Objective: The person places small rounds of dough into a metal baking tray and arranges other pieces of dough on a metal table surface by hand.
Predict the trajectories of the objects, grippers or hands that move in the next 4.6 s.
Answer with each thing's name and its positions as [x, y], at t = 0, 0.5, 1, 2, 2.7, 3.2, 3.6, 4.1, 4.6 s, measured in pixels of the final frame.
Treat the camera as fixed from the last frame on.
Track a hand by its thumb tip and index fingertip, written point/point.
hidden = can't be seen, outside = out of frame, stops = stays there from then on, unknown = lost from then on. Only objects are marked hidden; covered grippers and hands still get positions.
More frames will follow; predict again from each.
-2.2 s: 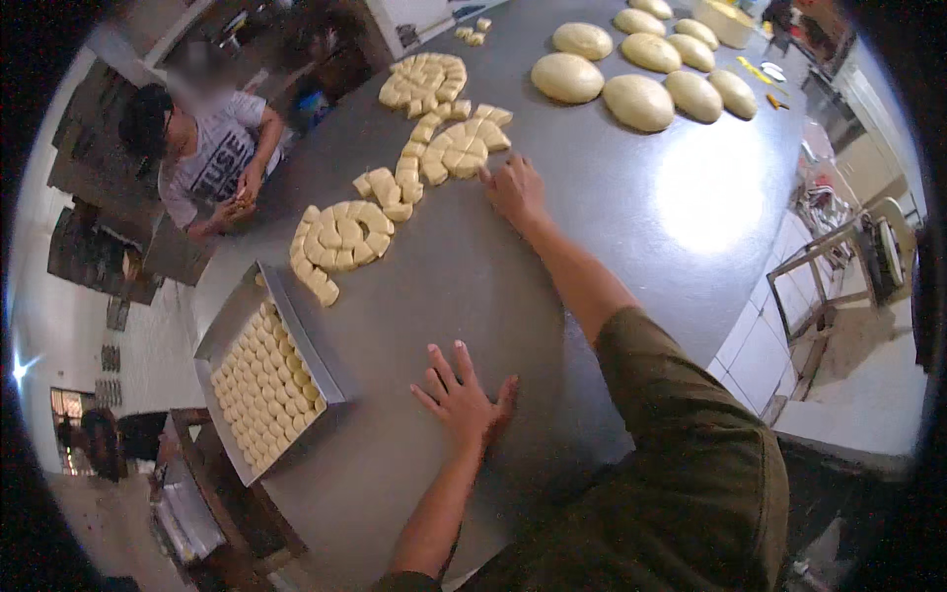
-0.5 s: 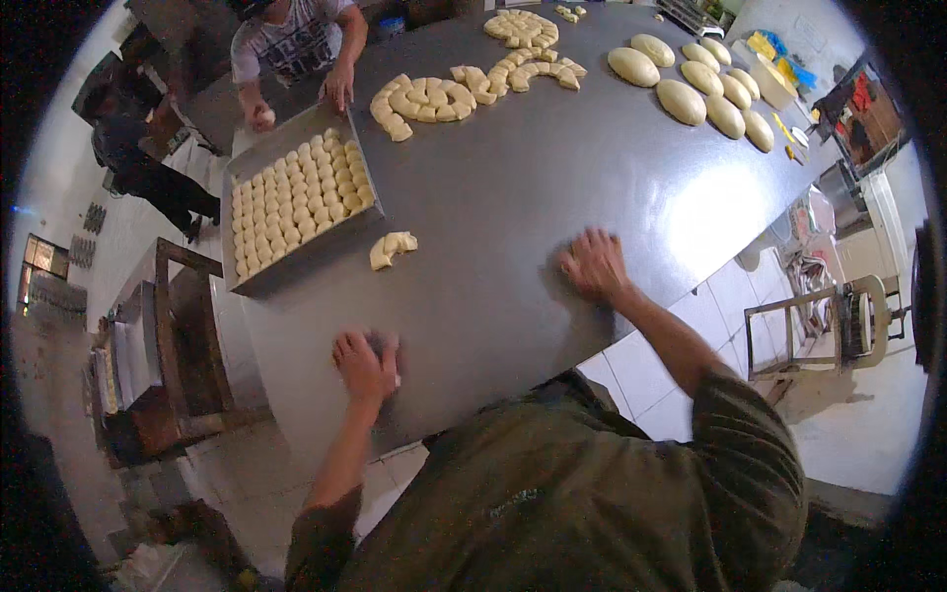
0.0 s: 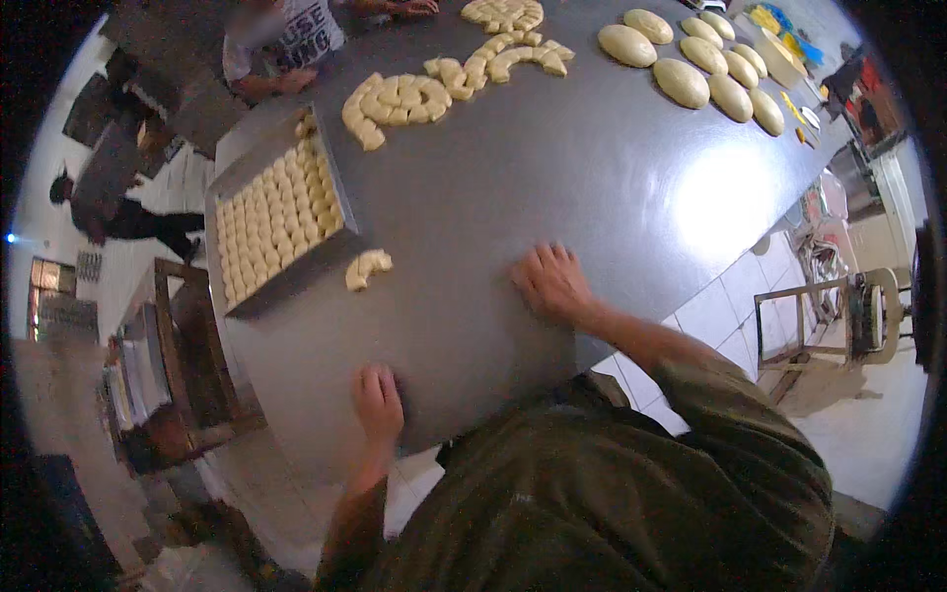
curved strip of cut dough: [365, 266] [365, 266] [365, 266] [365, 266] [365, 266] [354, 278] [426, 354] [470, 315] [512, 277]
small dough ball: hidden hidden hidden [350, 369] [318, 140] hidden hidden hidden hidden
left hand: [376, 376]/[368, 377] [335, 361]/[332, 366] [366, 360]/[361, 362] [278, 320]/[254, 331] [288, 321]/[255, 331] [283, 319]/[259, 329] [367, 333]/[372, 352] [415, 358]/[404, 352] [364, 370]/[360, 370]
right hand: [534, 270]/[544, 258] [527, 235]/[538, 220] [522, 240]/[528, 234] [393, 346]/[396, 323] [313, 134]/[317, 124] [372, 272]/[380, 250] [450, 342]/[453, 334] [490, 320]/[494, 299] [502, 290]/[506, 276]

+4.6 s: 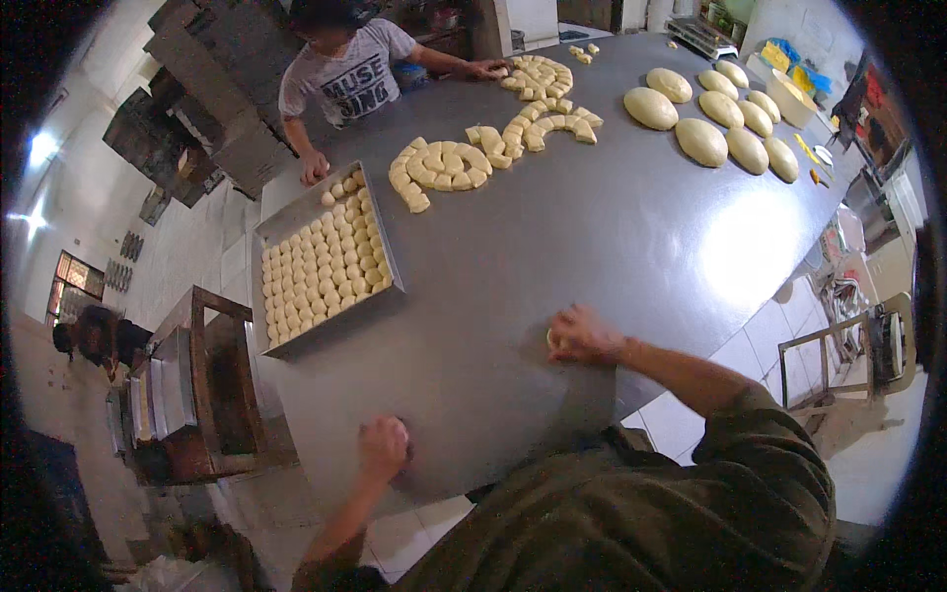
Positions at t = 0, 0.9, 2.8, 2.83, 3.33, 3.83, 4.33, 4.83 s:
short chunk of cut dough: [417, 200] [417, 200] [417, 200] [417, 200] [436, 225] [467, 249] [500, 276] [535, 304]
small dough ball: hidden hidden hidden hidden hidden [415, 383] [412, 395] [410, 407]
left hand: [407, 415]/[402, 414] [422, 380]/[419, 375] [362, 354]/[325, 341] [361, 354]/[324, 342] [358, 354]/[324, 343] [430, 371]/[428, 377] [438, 431]/[427, 426] [401, 374]/[396, 378]
right hand: [543, 351]/[546, 338] [517, 311]/[522, 302] [378, 158]/[379, 143] [385, 153]/[386, 135] [445, 233]/[452, 216] [493, 366]/[492, 345] [551, 399]/[545, 378] [520, 318]/[525, 302]

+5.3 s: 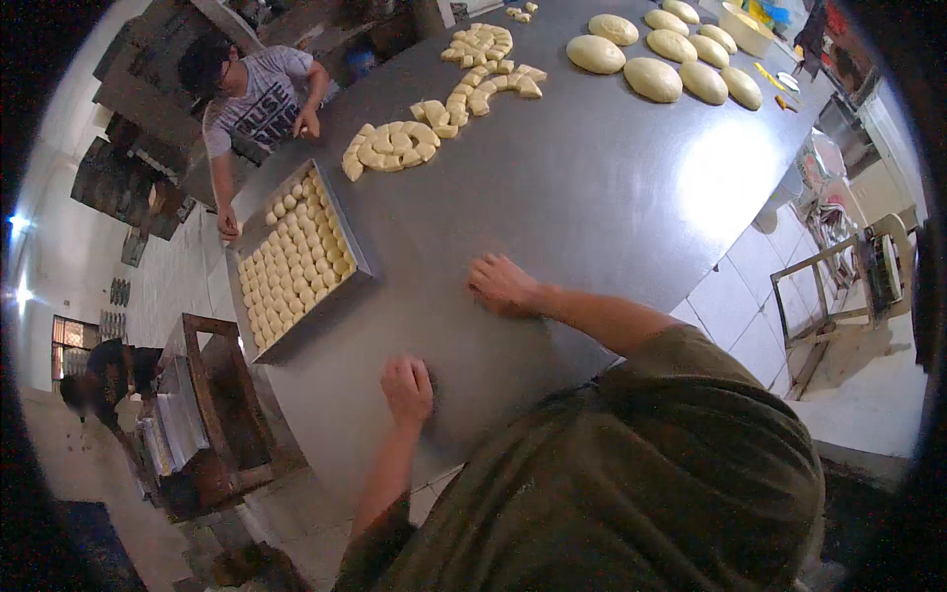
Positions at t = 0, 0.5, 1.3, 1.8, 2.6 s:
short chunk of cut dough: [507, 268] [523, 268] [332, 331] [296, 205] hidden
left hand: [410, 365]/[407, 365] [391, 387]/[384, 384] [344, 346]/[323, 334] stops
right hand: [474, 298]/[479, 284] [514, 271]/[514, 262] [338, 336]/[340, 321] [307, 207]/[308, 199] [424, 157]/[435, 146]

